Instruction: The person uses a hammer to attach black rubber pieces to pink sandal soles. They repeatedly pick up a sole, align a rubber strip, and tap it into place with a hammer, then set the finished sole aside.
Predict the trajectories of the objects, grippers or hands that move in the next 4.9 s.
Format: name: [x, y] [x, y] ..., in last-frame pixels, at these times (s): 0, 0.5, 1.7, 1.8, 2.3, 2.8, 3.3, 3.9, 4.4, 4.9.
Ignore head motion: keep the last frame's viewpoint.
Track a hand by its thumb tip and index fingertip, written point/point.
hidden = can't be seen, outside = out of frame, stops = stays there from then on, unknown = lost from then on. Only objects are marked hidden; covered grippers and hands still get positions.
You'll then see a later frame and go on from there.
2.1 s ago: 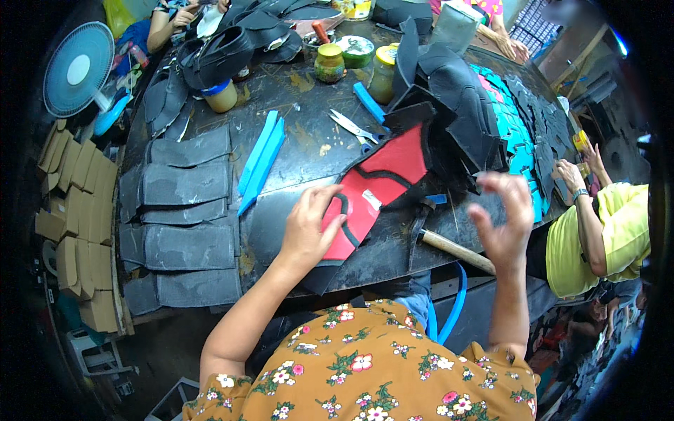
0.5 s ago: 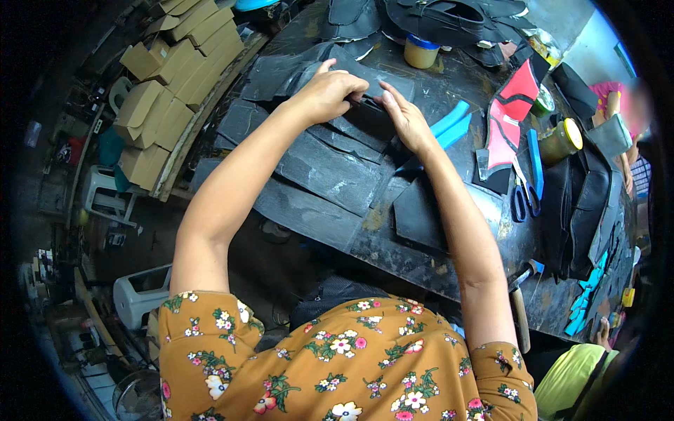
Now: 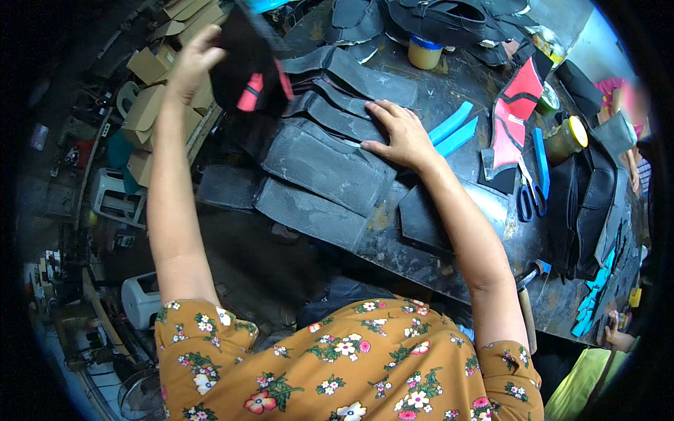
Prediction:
hammer with wooden handle: [526, 302] [526, 302] [526, 302] [526, 302] [526, 302] [526, 302] [541, 288] [511, 249] [514, 247] [507, 247]
pink and black shoe piece: [253, 79] [356, 135] [154, 84] [130, 87] [414, 210] [435, 260] [414, 259] stops
left hand: [221, 42]/[224, 36] [329, 120]/[344, 112] [95, 86]/[99, 73] [65, 95]/[71, 81] [350, 180]/[382, 192] [473, 243]/[476, 224] [459, 234]/[468, 213] [459, 231]/[475, 221] [457, 232]/[474, 220] [450, 233]/[462, 225]
right hand: [365, 138]/[372, 100] [364, 92]/[366, 119] [366, 137]/[357, 109] [367, 136]/[359, 105] [524, 205]/[507, 188] [516, 274]/[534, 255] [532, 300]/[544, 281] [505, 267]/[519, 235] [503, 265]/[521, 235] [498, 265]/[512, 234]

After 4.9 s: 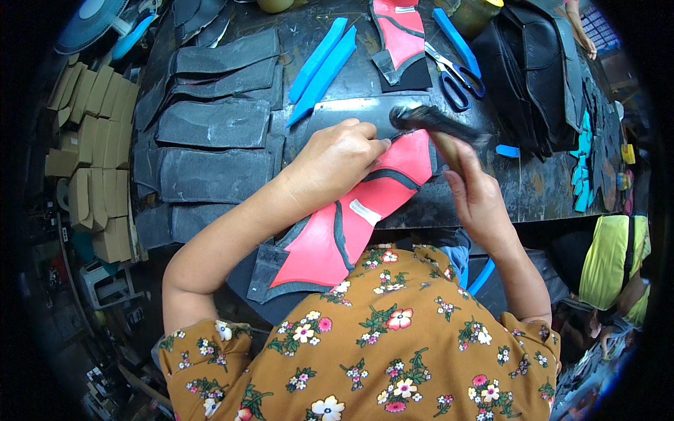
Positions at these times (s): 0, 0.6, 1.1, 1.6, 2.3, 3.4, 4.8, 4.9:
hammer with wooden handle: [448, 149] [462, 135] [449, 143] [445, 145] [438, 155] [451, 153] [437, 164] [459, 153]
pink and black shoe piece: [353, 208] [379, 192] [376, 195] [380, 194] [380, 194] [386, 193] [391, 193] [397, 190]
left hand: [374, 161]/[384, 147] [399, 135]/[403, 119] [386, 147]/[394, 136] [380, 156]/[388, 140] [371, 156]/[374, 145] [377, 155]/[379, 140] [374, 169]/[379, 145] [380, 163]/[387, 141]
right hand: [447, 173]/[447, 133] [462, 161]/[470, 125] [452, 168]/[453, 132] [449, 167]/[453, 131] [441, 179]/[445, 143] [456, 183]/[459, 145] [449, 186]/[447, 146] [461, 182]/[463, 141]

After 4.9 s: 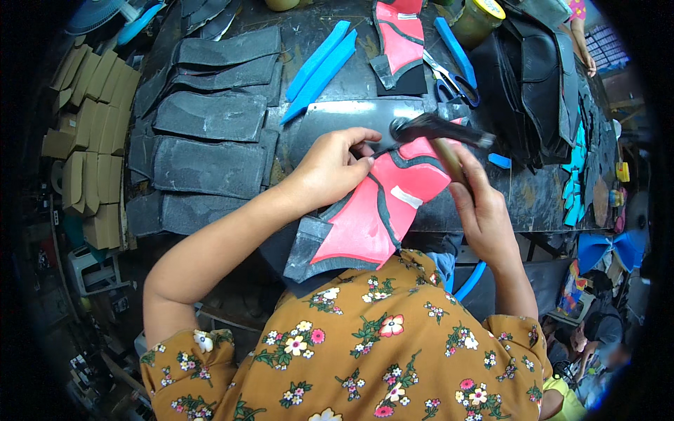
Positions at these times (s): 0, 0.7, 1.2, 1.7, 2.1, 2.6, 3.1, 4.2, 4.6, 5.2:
hammer with wooden handle: [449, 158] [450, 164] [453, 157] [480, 161] [453, 156] [441, 150] [435, 160] [438, 158] [443, 157] [433, 160]
pink and black shoe piece: [385, 193] [391, 185] [392, 191] [405, 176] [406, 166] [406, 170] [406, 172] [418, 152] stops
left hand: [371, 165]/[379, 144] [381, 161]/[391, 146] [377, 168]/[388, 155] [389, 158]/[394, 129] [386, 153]/[390, 134] [386, 159]/[389, 148] [379, 168]/[381, 154] [385, 153]/[382, 139] [383, 159]/[387, 149] [378, 159]/[377, 143]
right hand: [450, 187]/[454, 147] [454, 189]/[458, 151] [449, 182]/[457, 140] [470, 186]/[479, 146] [459, 183]/[463, 142] [447, 176]/[449, 130] [438, 185]/[443, 144] [441, 180]/[445, 137] [442, 183]/[446, 141] [438, 182]/[441, 142]

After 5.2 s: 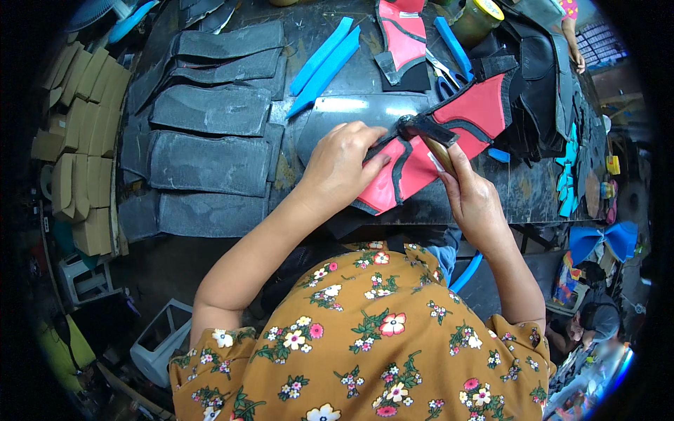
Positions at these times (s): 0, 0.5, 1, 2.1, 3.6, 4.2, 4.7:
hammer with wooden handle: [439, 154] [446, 145] [442, 132] [428, 162] [520, 198] [465, 196] [465, 196]
pink and black shoe piece: [424, 149] [424, 155] [434, 134] [436, 130] [452, 131] [364, 7] [364, 8]
stack of dark grey rubber pieces: [206, 124] [206, 124] [206, 124] [206, 124] [206, 124] [206, 124] [210, 140]
left hand: [385, 154]/[383, 137] [384, 163]/[385, 147] [390, 144]/[386, 129] [375, 167]/[372, 154] [416, 176]/[423, 130] [386, 61]/[362, 26] [211, 61]/[220, 45]
right hand: [445, 175]/[447, 137] [444, 175]/[451, 133] [442, 164]/[445, 125] [430, 186]/[431, 150] [492, 206]/[505, 201] [457, 285]/[458, 283] [449, 281]/[452, 278]

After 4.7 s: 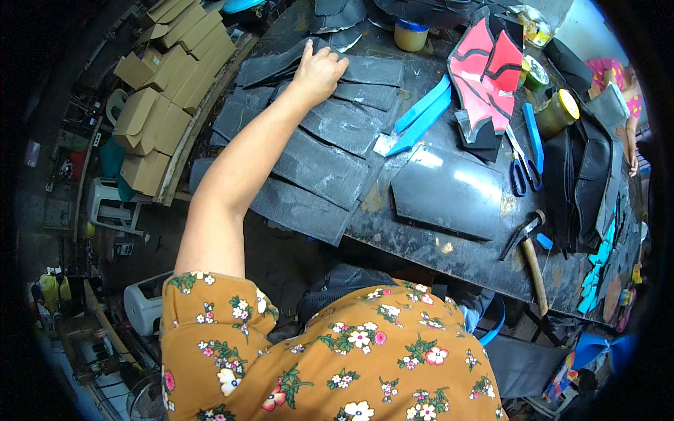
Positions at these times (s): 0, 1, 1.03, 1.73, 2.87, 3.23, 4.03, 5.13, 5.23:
hammer with wooden handle: [531, 261] [531, 261] [531, 261] [531, 261] [533, 255] [529, 223] [515, 218] [498, 225] [511, 226]
pink and black shoe piece: [321, 65] [369, 84] [369, 84] outside [415, 210] [410, 245] stops
stack of dark grey rubber pieces: [307, 142] [315, 159] [315, 160] [325, 138] stops
left hand: [331, 73]/[342, 62] [369, 139]/[374, 120] [370, 139]/[375, 120] [368, 125]/[370, 107] [460, 179]/[464, 159] [449, 214]/[458, 193] [450, 208]/[463, 201] [437, 217]/[450, 209] [437, 215]/[449, 208]
right hand: [461, 344]/[464, 343] [395, 87]/[407, 59] [383, 80]/[400, 59] outside [530, 261]/[538, 257] [513, 239]/[530, 213] [502, 241]/[515, 209] [492, 249]/[503, 220] [493, 247]/[506, 219]

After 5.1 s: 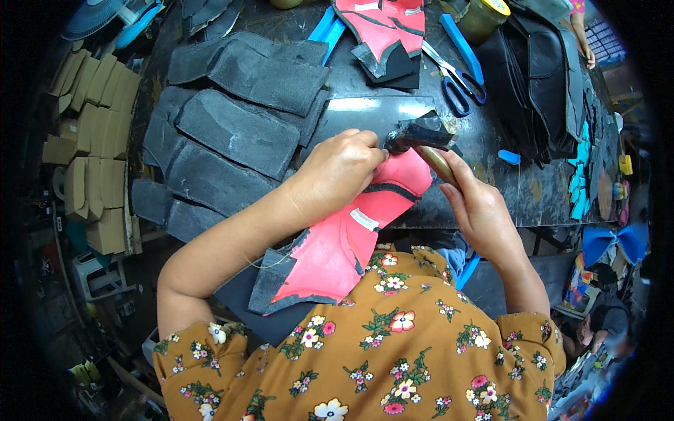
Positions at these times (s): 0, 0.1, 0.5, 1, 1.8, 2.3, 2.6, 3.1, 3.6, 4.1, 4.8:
hammer with wooden handle: [437, 163] [453, 161] [473, 141] [468, 140] [462, 144] [439, 159] [444, 152] [431, 166] [478, 166] [459, 160] [444, 151]
pink and black shoe piece: [350, 214] [352, 215] [382, 190] [378, 193] [379, 193] [380, 193] [380, 193] [380, 192] [403, 176] stops
left hand: [369, 171]/[381, 157] [369, 170]/[380, 156] [400, 139]/[402, 125] [386, 149]/[397, 137] [380, 155]/[389, 143] [377, 160]/[378, 145] [374, 162]/[381, 149] [376, 163]/[376, 150] [384, 152]/[393, 132] [388, 151]/[395, 135] [387, 154]/[389, 140]
right hand: [445, 188]/[447, 151] [445, 186]/[450, 150] [468, 165]/[476, 134] [461, 157]/[466, 124] [456, 170]/[461, 135] [440, 184]/[445, 149] [446, 180]/[449, 144] [434, 190]/[435, 152] [470, 188]/[474, 151] [464, 184]/[464, 149] [449, 173]/[450, 133]

